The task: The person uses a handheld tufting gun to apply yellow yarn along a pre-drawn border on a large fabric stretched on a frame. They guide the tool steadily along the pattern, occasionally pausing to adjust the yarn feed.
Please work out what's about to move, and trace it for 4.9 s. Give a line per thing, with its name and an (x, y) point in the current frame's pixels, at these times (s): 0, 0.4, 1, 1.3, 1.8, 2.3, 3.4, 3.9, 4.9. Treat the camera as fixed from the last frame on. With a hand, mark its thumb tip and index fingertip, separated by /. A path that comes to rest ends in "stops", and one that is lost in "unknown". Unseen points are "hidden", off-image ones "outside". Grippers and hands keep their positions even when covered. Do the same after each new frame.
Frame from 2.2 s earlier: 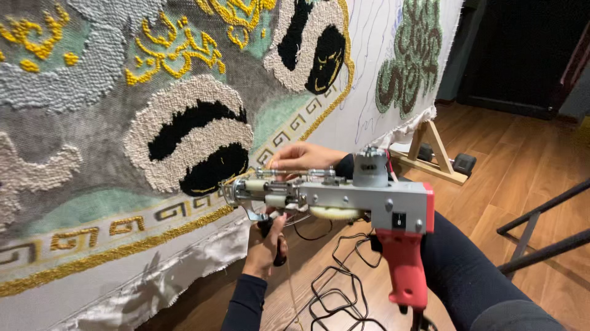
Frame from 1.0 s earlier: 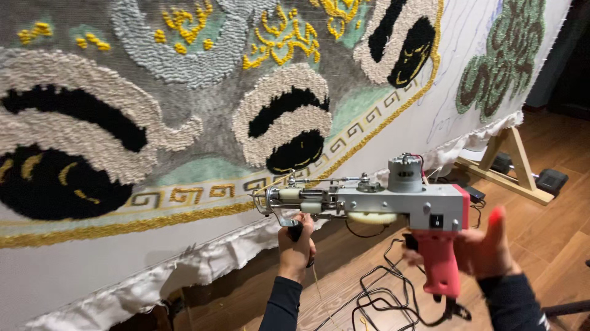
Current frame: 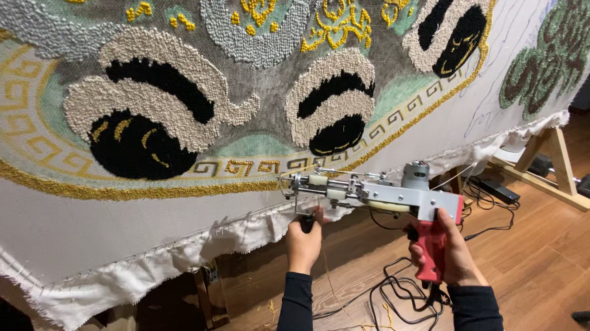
grey and red tufting gun: (396, 197) (405, 201) (405, 204) (404, 206) (398, 202) (374, 201) (364, 206) (366, 202) (368, 199)
yellow yarn strand: (328, 271) (336, 267) (345, 262) (345, 263) (343, 260) (331, 253) (335, 247) stops
left hand: (320, 214)/(321, 212) (331, 214)/(331, 216) (339, 214)/(332, 214) (337, 214)/(331, 213) (335, 210)/(329, 210) (321, 206)/(318, 209) (306, 198)/(292, 212) (304, 193)/(290, 203) (307, 188)/(292, 196)
right hand: (443, 211)/(408, 229) (456, 218)/(420, 230) (442, 228)/(423, 234) (442, 227)/(418, 238) (435, 222)/(412, 238) (395, 227)/(386, 237) (367, 238)/(369, 245) (367, 236)/(369, 245) (370, 232)/(375, 246)

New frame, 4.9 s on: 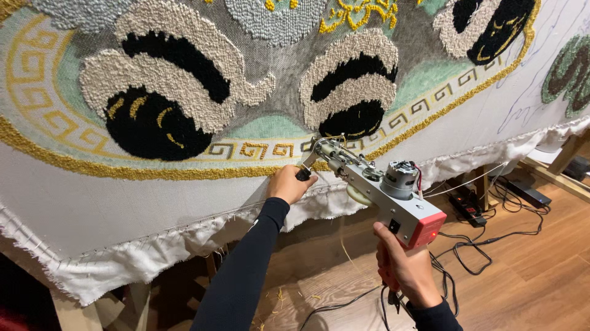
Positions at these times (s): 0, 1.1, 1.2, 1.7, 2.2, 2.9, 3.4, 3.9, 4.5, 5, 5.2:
grey and red tufting gun: (380, 193) (432, 197) (434, 199) (424, 205) (414, 201) (394, 193) (399, 193) (396, 193) (391, 193) (389, 191) (389, 187)
yellow yarn strand: (343, 241) (368, 246) (370, 246) (363, 247) (355, 247) (347, 237) (341, 241) (342, 231) (344, 225) stops
left hand: (317, 179)/(302, 186) (365, 198)/(366, 200) (365, 199)/(364, 205) (359, 205)/(358, 207) (351, 206)/(348, 209) (340, 196)/(340, 198) (341, 201)/(333, 207) (337, 196)/(332, 205) (316, 188)/(303, 185) (315, 185)/(299, 181) (314, 182)/(301, 174)
right hand: (378, 228)/(383, 243) (452, 240)/(429, 237) (454, 240)/(428, 238) (442, 242)/(418, 240) (431, 235)/(409, 237) (403, 226)/(399, 233) (408, 225)/(395, 229) (401, 226)/(392, 228) (395, 225)/(389, 234) (391, 222)/(388, 232) (389, 218)/(387, 229)

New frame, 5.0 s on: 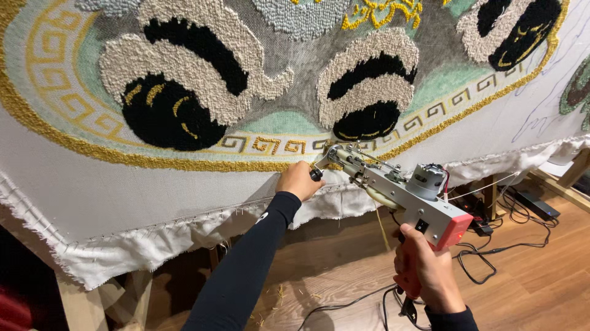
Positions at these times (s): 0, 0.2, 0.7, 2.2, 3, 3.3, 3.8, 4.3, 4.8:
grey and red tufting gun: (403, 195) (404, 191) (403, 186) (474, 191) (489, 151) (473, 112) (386, 108) (365, 158) (362, 163)
yellow yarn strand: (382, 228) (382, 228) hidden (451, 255) (449, 240) (450, 219) (460, 224) (452, 106) (322, 259)
left hand: (325, 183)/(309, 178) (325, 180)/(311, 172) (327, 176)/(310, 170) (406, 193)/(406, 197) (409, 185)/(416, 186) (385, 159)/(391, 159) (334, 159)/(342, 157) (316, 185)/(324, 185) (304, 185)/(309, 192)
right hand: (405, 227)/(401, 236) (404, 222)/(400, 234) (405, 219)/(399, 229) (502, 227)/(493, 235) (494, 218)/(453, 205) (491, 266)/(499, 274) outside (501, 1)/(474, 6) (438, 204)/(433, 203)

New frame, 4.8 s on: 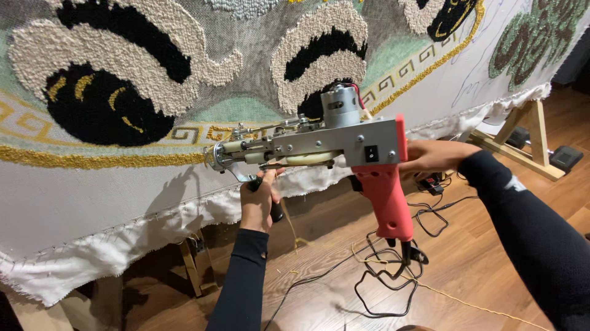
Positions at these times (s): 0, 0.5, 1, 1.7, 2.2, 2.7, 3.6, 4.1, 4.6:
grey and red tufting gun: (324, 142) (361, 141) (390, 158) (400, 171) (406, 174) (393, 178) (418, 167) (411, 176) (409, 177)
yellow yarn strand: (295, 234) (297, 265) (322, 237) (324, 247) (331, 241) (318, 242) (337, 231) stops
left hand: (270, 170)/(276, 177) (294, 171)/(296, 171) (313, 184)/(310, 185) (333, 189)/(320, 193) (338, 184)/(321, 195) (326, 185)/(312, 187) (301, 153)/(294, 125) (286, 141)/(283, 119) (288, 143)/(286, 142)
right hand: (396, 172)/(392, 172) (404, 157)/(386, 172) (418, 179)/(400, 190) (430, 192)/(402, 204) (425, 201)/(418, 210) (410, 204)/(396, 214) (432, 203)/(415, 210) (425, 205)/(411, 213) (423, 206)/(406, 213)

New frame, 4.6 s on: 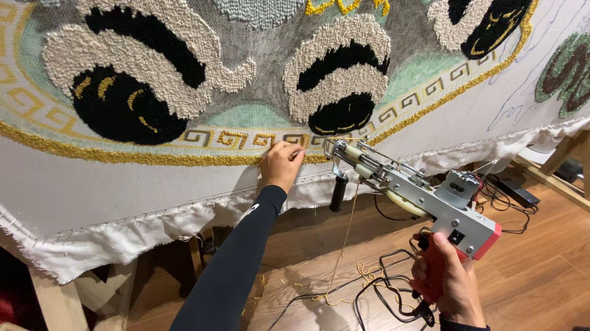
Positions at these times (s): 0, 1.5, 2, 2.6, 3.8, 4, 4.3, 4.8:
grey and red tufting gun: (426, 200) (422, 200) (425, 199) (430, 181) (421, 174) (421, 173) (417, 171) (400, 162)
yellow yarn strand: (342, 248) (342, 248) (342, 248) (332, 253) (330, 255) (329, 256) (326, 256) (320, 253)
left hand: (303, 152)/(300, 150) (304, 162)/(301, 166) (337, 189)/(319, 189) (350, 184)/(352, 188) (356, 184)/(348, 188) (355, 183)/(349, 186) (354, 182)/(348, 186) (343, 178)/(335, 181)
right hand: (437, 235)/(419, 239) (437, 238)/(425, 241) (443, 234)/(428, 241) (455, 212)/(442, 222) (440, 210)/(450, 215) (439, 206)/(450, 218) (435, 205)/(447, 216) (419, 206)/(426, 178)

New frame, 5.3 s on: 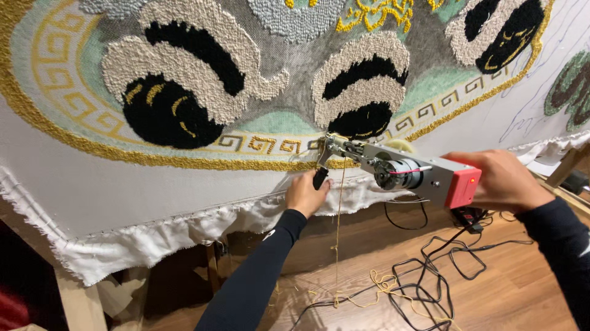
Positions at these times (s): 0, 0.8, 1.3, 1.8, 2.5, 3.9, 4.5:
grey and red tufting gun: (406, 167) (402, 166) (402, 167) (400, 168) (396, 170) (390, 166) (391, 165)
left hand: (329, 182)/(322, 180) (309, 174)/(305, 166) (308, 174)/(302, 167) (305, 172)/(302, 169) (300, 171)/(297, 168) (299, 173)/(293, 168) (296, 174)/(291, 170)
right hand: (443, 194)/(443, 160) (437, 190)/(430, 158) (438, 194)/(427, 159) (437, 192)/(432, 160) (435, 194)/(428, 159) (431, 190)/(422, 153) (432, 187)/(421, 151)

